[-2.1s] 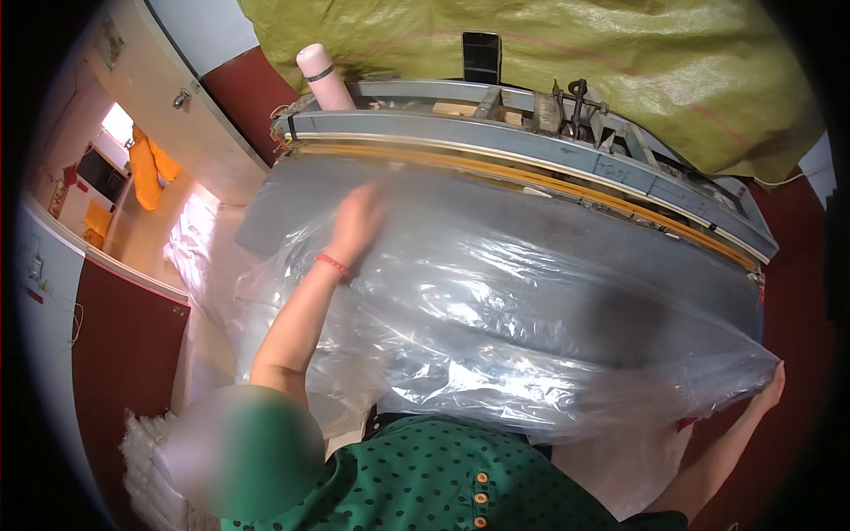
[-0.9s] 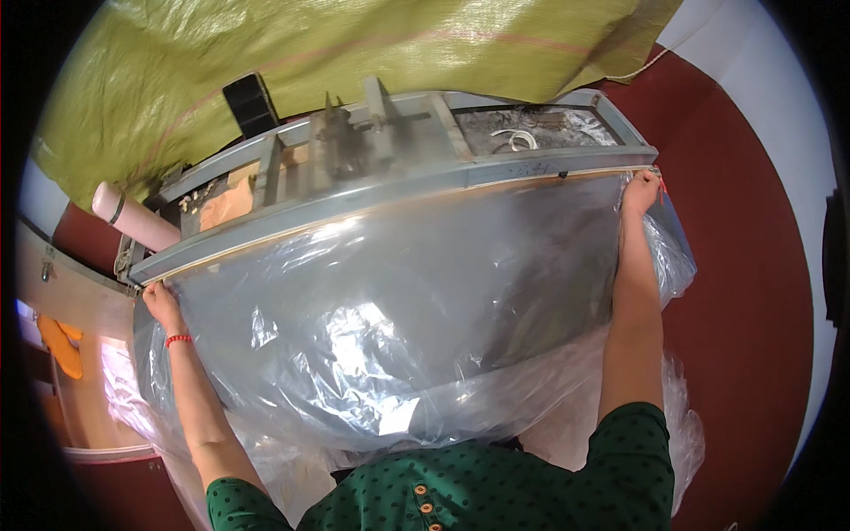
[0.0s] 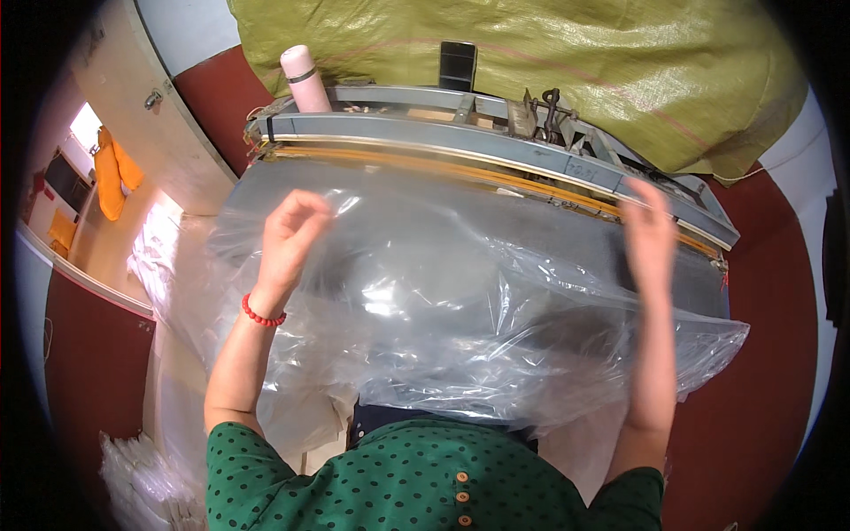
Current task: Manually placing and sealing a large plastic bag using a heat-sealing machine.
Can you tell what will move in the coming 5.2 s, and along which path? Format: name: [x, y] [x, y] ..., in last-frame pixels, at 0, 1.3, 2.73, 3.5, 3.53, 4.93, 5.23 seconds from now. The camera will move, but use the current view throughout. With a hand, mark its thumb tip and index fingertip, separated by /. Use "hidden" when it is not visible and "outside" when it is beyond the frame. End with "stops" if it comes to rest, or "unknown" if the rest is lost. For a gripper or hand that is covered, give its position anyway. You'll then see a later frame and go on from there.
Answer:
large clear plastic bag: [452, 319] [507, 317] [538, 332] [521, 334] [521, 334] [527, 295] [553, 312]
left hand: [326, 213]/[324, 212] [262, 198]/[253, 185] [553, 313]/[552, 309] [552, 258]/[541, 250] [552, 259]/[542, 251] [357, 156]/[372, 166] [443, 188]/[441, 202]
right hand: [630, 217]/[636, 196] [727, 331]/[727, 336] [724, 319]/[726, 326] [742, 337]/[738, 340] [745, 343]/[741, 346] [668, 230]/[670, 233] [714, 295]/[714, 299]

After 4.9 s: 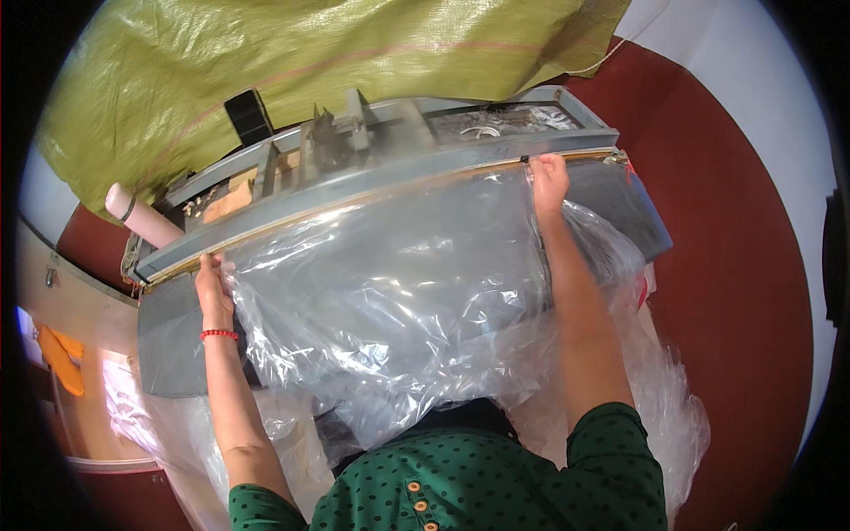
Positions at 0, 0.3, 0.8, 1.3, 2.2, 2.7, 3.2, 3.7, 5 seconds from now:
large clear plastic bag: [405, 305] [428, 316] [392, 367] [347, 388] [308, 367] [336, 352] [352, 341] [361, 333] [349, 321]
left hand: [203, 255]/[219, 256] [265, 258]/[272, 269] [307, 308]/[307, 311] [285, 304]/[263, 298] [120, 362]/[116, 357] [198, 349]/[183, 329] [263, 306]/[249, 278] [223, 271]/[224, 271] [179, 285]/[175, 283]
right hand: [534, 158]/[538, 160] [619, 199]/[622, 202] [354, 293]/[338, 268] [300, 280]/[293, 274] [637, 199]/[640, 205] [649, 208]/[654, 214] [665, 209]/[660, 214] [693, 205]/[685, 206] [459, 147]/[464, 132]

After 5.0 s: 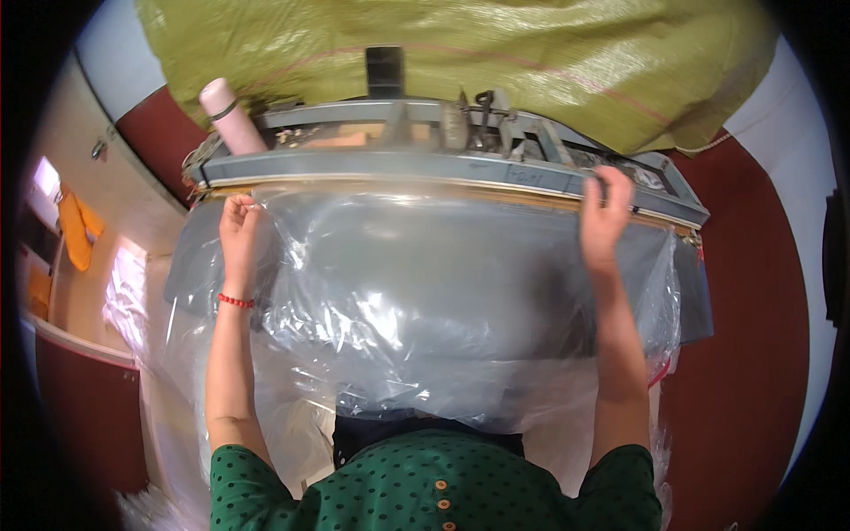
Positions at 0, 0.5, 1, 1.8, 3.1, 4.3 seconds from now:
large clear plastic bag: [425, 305] [401, 322] [422, 337] [412, 338] [453, 299] [392, 352]
left hand: [257, 207]/[254, 203] [222, 277]/[206, 256] [262, 332]/[278, 344] [293, 236]/[290, 230] [266, 187]/[265, 194] [393, 297]/[393, 283]
right hand: [590, 184]/[599, 174] [559, 247]/[563, 251] [677, 295]/[679, 301] [677, 296]/[679, 302] [650, 219]/[652, 225] [608, 328]/[612, 328]

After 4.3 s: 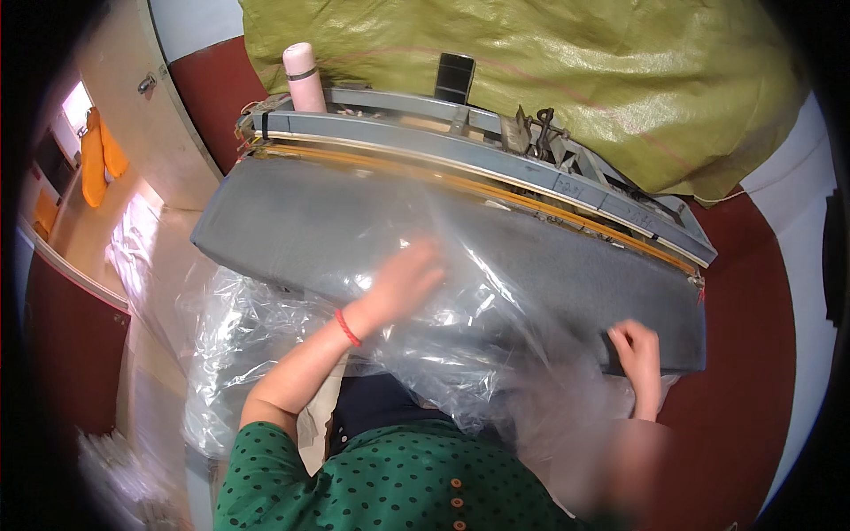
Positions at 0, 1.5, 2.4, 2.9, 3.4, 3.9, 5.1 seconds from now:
large clear plastic bag: [425, 325] [380, 298] [321, 318] [302, 326] [210, 354] [299, 312] [534, 334]
left hand: [437, 274]/[439, 262] [259, 194]/[242, 169] [178, 262]/[180, 258] [168, 339]/[170, 339] [144, 336]/[139, 337] [123, 289]/[124, 273] [551, 243]/[558, 232]
right hand: [618, 336]/[621, 338] [693, 312]/[695, 321] [714, 306]/[718, 314] [645, 214]/[645, 212] [263, 426]/[240, 399] [542, 154]/[527, 140] [597, 337]/[589, 321]

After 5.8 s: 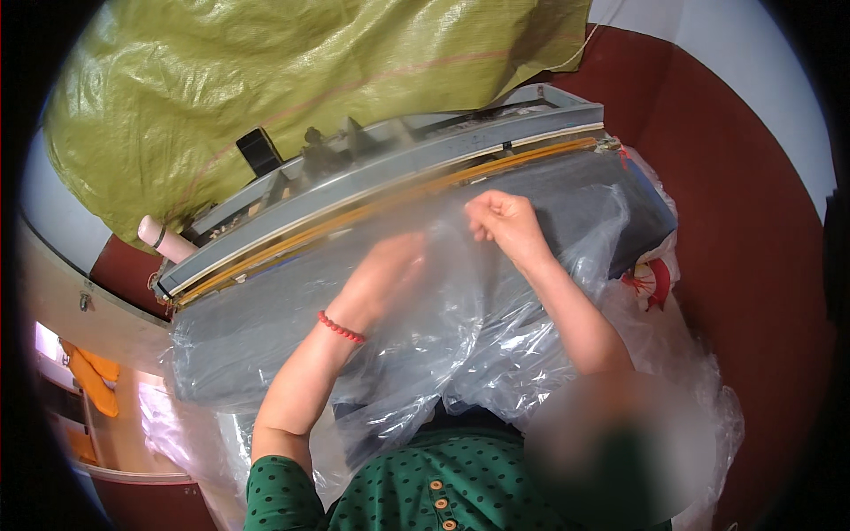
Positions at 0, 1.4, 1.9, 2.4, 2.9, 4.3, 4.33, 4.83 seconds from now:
large clear plastic bag: [445, 325] [486, 303] [470, 313] [320, 345] [341, 344] [378, 310] [375, 312] [342, 326]
left hand: [422, 231]/[418, 255] [399, 282]/[394, 284] [347, 324]/[349, 321] [143, 328]/[139, 327] [211, 332]/[201, 321] [209, 283]/[212, 289] [207, 284]/[210, 290] [208, 294]/[205, 293]
right hand: [470, 208]/[468, 215] [591, 186]/[601, 188] [610, 188]/[617, 189] [620, 183]/[626, 185] [626, 182]/[631, 186] [561, 150]/[565, 150] [562, 150]/[567, 149] [536, 133]/[544, 128]

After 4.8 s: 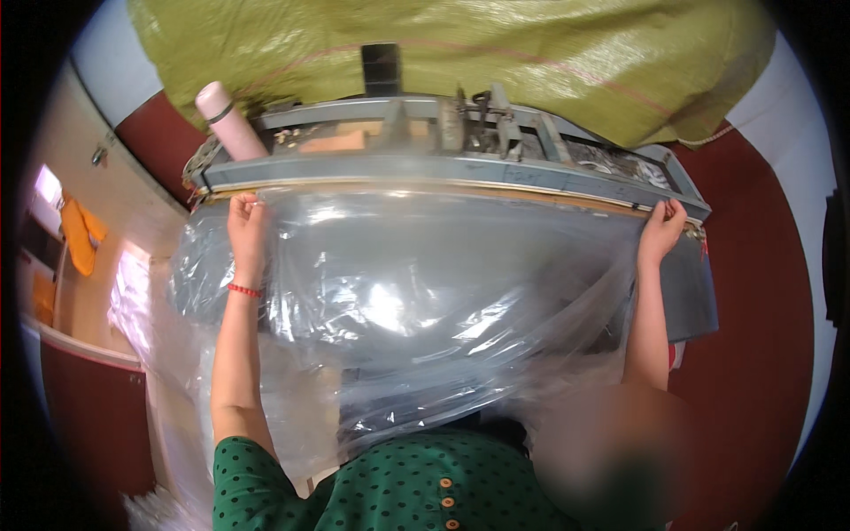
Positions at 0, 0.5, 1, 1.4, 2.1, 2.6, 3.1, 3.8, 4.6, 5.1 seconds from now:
large clear plastic bag: [425, 305] [380, 319] [409, 333] [418, 324] [397, 337] [401, 338] [403, 331] [440, 311] [458, 297] [479, 324]
left hand: [258, 201]/[255, 200] [229, 268]/[221, 261] [300, 308]/[282, 276] [310, 254]/[305, 210] [195, 211]/[199, 204] [272, 293]/[262, 266] [296, 267]/[288, 241] [233, 199]/[238, 205] [227, 196]/[235, 201] [197, 266]/[197, 261]
right hand: [664, 201]/[671, 200] [557, 245]/[562, 245] [684, 284]/[686, 291] [684, 285]/[688, 290] [687, 284]/[688, 293] [688, 286]/[690, 293] [691, 286]/[693, 294] [702, 250]/[697, 253] [670, 223]/[672, 226] [719, 311]/[732, 317]

